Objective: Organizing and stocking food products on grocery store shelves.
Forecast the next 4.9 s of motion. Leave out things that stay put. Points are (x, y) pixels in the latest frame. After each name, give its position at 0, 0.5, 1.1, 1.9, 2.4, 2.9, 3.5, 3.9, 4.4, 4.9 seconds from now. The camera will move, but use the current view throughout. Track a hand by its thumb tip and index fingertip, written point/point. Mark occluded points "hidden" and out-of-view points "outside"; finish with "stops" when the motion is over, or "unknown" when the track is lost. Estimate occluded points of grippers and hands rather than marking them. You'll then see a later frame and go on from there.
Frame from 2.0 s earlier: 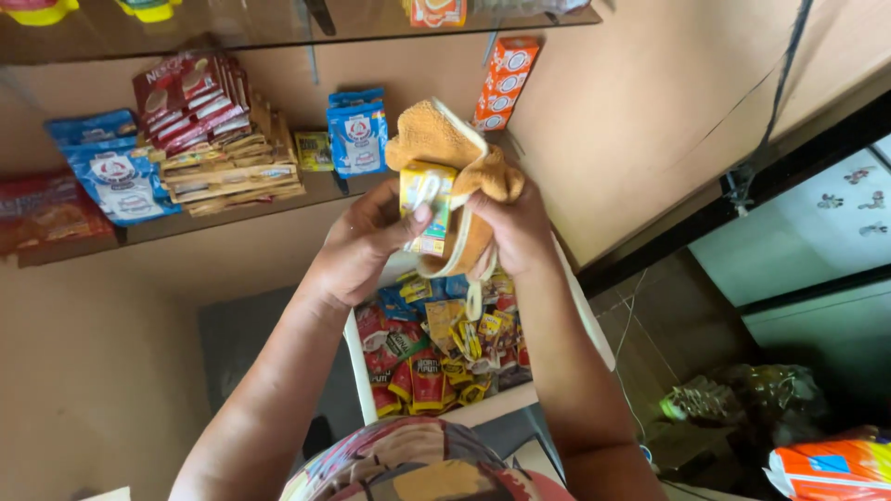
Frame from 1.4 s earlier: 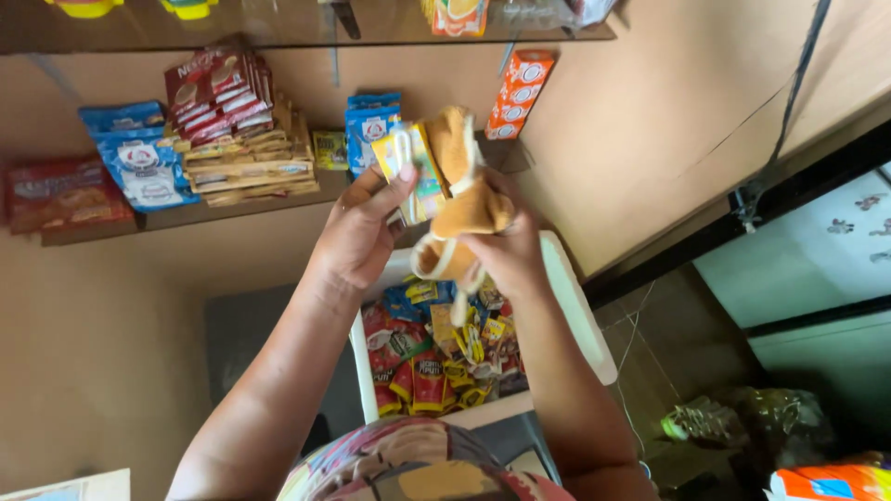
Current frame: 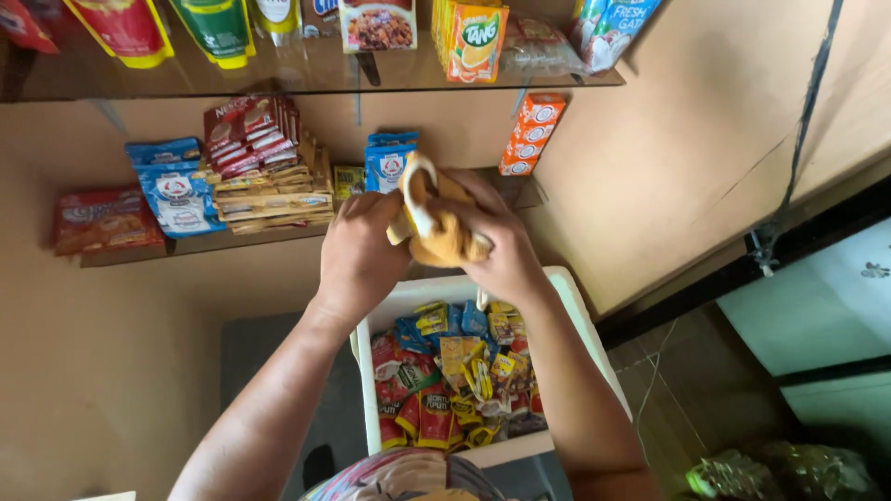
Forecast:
yellow Chuckie drink carton: hidden (411, 190) outside outside outside outside outside outside hidden hidden
orange cloth with white trim: (439, 220) (488, 346) stops
left hand: (419, 240)/(408, 203) (434, 214)/(401, 197) outside unknown
right hand: (440, 240)/(436, 199) (469, 278)/(477, 228) (343, 26)/outside outside outside outside outside outside (413, 58)/(406, 27) (490, 259)/(480, 246)

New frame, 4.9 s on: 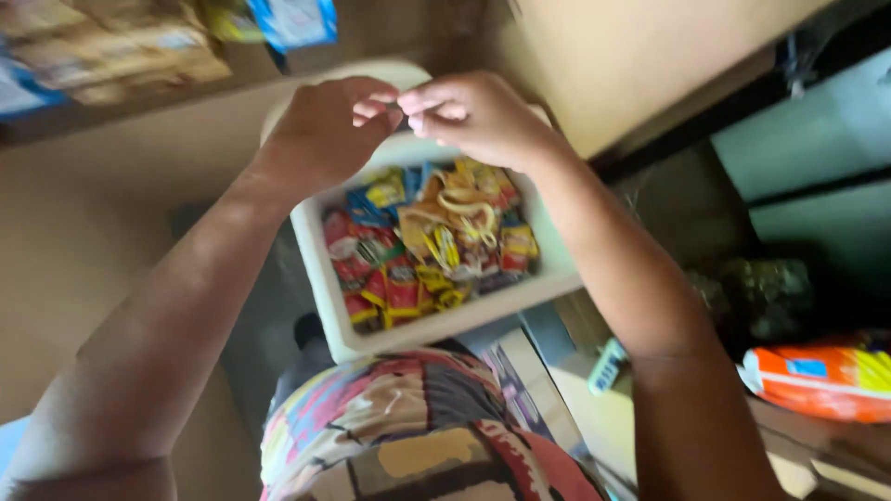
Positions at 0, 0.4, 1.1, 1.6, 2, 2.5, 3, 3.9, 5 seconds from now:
orange cloth with white trim: (448, 216) (448, 216) (476, 173) (501, 177) (438, 102) (479, 170) (416, 232) (356, 204) (389, 106)
strip of blue Bear Brand milk sachets: (418, 182) (418, 182) (418, 182) (432, 169) (430, 163) (425, 147) (371, 193) hidden (388, 205)
left hand: (396, 114)/(393, 95) (402, 207)/(401, 195) (411, 189)/(408, 184) (441, 173)/(423, 168) (437, 143)/(420, 127) (398, 135)/(388, 125) (287, 126)/(384, 135) (276, 144)/(366, 143) (409, 230)/(412, 203)
right hand: (414, 121)/(401, 102) (438, 233)/(441, 174) (487, 188)/(486, 178) (515, 182)/(515, 171) (460, 129)/(465, 105) (449, 172)/(449, 135) (396, 220)/(394, 187) (365, 273)/(356, 198) (393, 216)/(407, 191)

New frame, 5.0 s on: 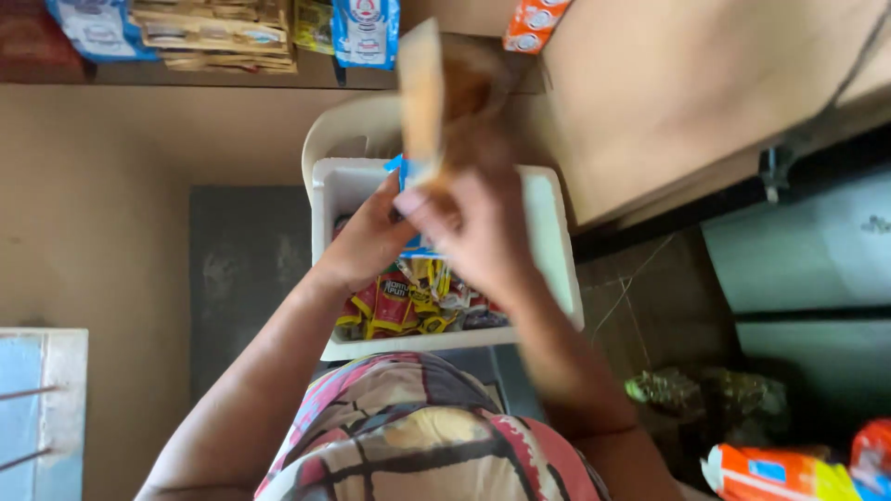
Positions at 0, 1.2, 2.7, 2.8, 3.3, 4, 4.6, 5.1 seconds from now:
orange cloth with white trim: (443, 104) (549, 72) (416, 179) (424, 170) (470, 150) (426, 122) (481, 142) (442, 109)
strip of blue Bear Brand milk sachets: (406, 209) (487, 154) (371, 194) (360, 181) (426, 201) (410, 203) (427, 190) (428, 220)
left hand: (428, 215)/(435, 197) (482, 196)/(500, 165) (392, 159)/(426, 151) (395, 159)/(430, 149) (437, 206)/(454, 195) (436, 201)/(444, 178) (449, 187)/(453, 160) (439, 158)/(469, 148)
right hand: (424, 187)/(441, 170) (530, 77)/(539, 45) (416, 210)/(422, 181) (419, 203)/(438, 171) (458, 149)/(448, 144) (435, 158)/(444, 155) (484, 175)/(477, 139) (442, 135)/(462, 114)

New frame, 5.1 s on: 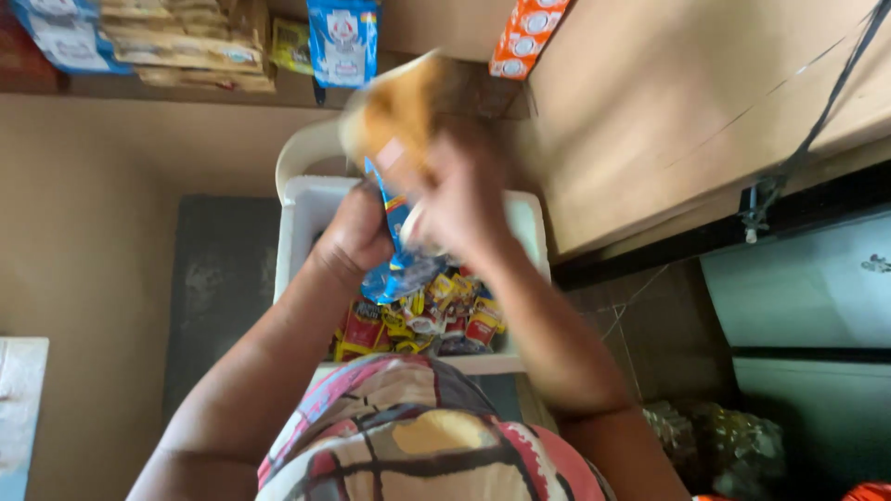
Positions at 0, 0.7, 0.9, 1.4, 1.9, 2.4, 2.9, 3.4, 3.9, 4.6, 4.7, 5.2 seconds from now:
orange cloth with white trim: (397, 122) (419, 180) (459, 180) (420, 124) (432, 169) (426, 153) (404, 117) (438, 213) (401, 122) (410, 170) (449, 183) (404, 192)
strip of blue Bear Brand milk sachets: (391, 234) (360, 156) (388, 171) (400, 233) (370, 174) (356, 199) (375, 188) (384, 186) (364, 199) (366, 198) (373, 188) (346, 189)
left hand: (402, 171)/(434, 162) (361, 141)/(404, 129) (361, 120)/(417, 120) (375, 179)/(430, 182) (378, 152)/(421, 140) (378, 162)/(424, 145) (380, 171)/(418, 161) (356, 147)/(383, 135) (379, 176)/(411, 172) (363, 165)/(399, 153) (365, 146)/(396, 138) (333, 141)/(371, 132)
right hand: (397, 148)/(418, 129) (407, 212)/(428, 179) (439, 197)/(447, 159) (408, 172)/(420, 158) (435, 203)/(439, 196) (406, 183)/(419, 158) (405, 172)/(411, 174) (445, 196)/(434, 190) (393, 200)/(404, 181) (417, 215)/(421, 204) (445, 197)/(438, 197) (408, 196)/(401, 185)

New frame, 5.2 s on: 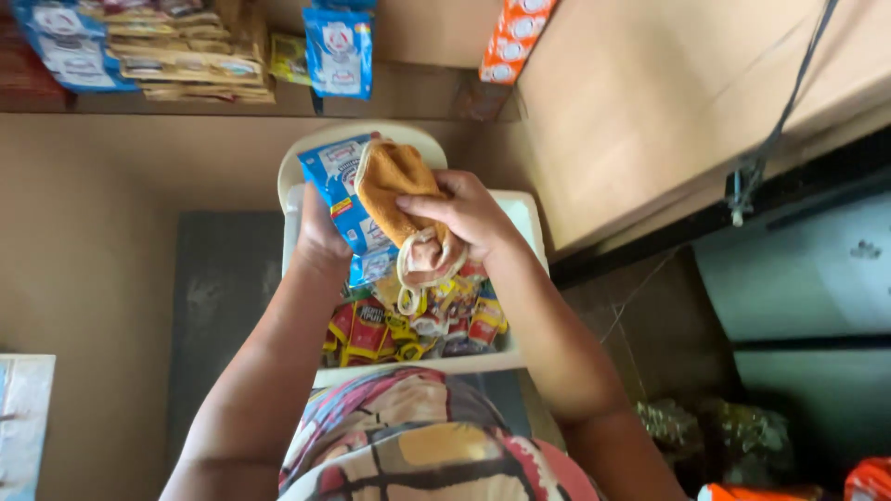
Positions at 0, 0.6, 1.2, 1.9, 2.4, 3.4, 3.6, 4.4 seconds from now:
orange cloth with white trim: (401, 195) (340, 168) (434, 180) (375, 166) (432, 179) (432, 164) (458, 238) (430, 261)
strip of blue Bear Brand milk sachets: (345, 195) (351, 203) (366, 184) (318, 194) (336, 197) (366, 211) (359, 206) (369, 182)
left hand: (332, 149)/(367, 139) (357, 193)/(386, 175) (336, 169)/(371, 145) (344, 177)/(387, 162) (347, 179)/(376, 162) (341, 176)/(378, 149) (332, 171)/(362, 141) (388, 258)/(389, 267)
right hand: (404, 198)/(397, 188) (362, 187)/(368, 176) (429, 173)/(423, 164) (384, 215)/(382, 186) (419, 206)/(410, 213) (432, 223)/(431, 204) (447, 239)/(458, 236) (392, 161)/(396, 151)

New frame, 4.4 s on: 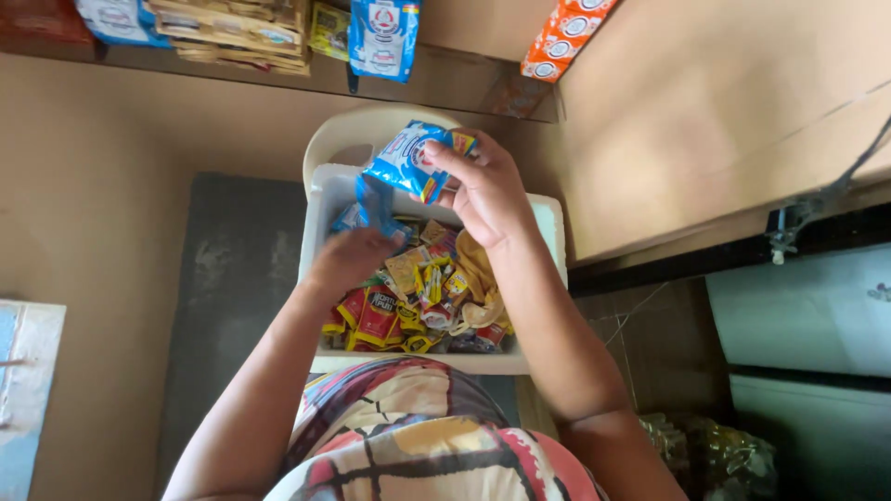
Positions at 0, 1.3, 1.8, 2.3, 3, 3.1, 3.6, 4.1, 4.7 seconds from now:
strip of blue Bear Brand milk sachets: (404, 167) (390, 185) (360, 165) (393, 184) (440, 188) (440, 195) (404, 179) (432, 196) (436, 201)
left hand: (410, 246)/(409, 254) (386, 191)/(390, 165) (373, 173)/(367, 161) (406, 200)/(385, 192) (407, 218)/(416, 184) (382, 197)/(416, 192) (409, 185)/(408, 164) (420, 209)/(392, 153) (399, 200)/(410, 191)
right hand: (436, 149)/(439, 138) (416, 185)/(410, 185) (420, 213)/(424, 199) (434, 197)/(411, 199) (470, 163)/(466, 143) (470, 160)/(466, 144) (480, 161)/(475, 154) (443, 185)/(440, 167) (457, 190)/(446, 180)

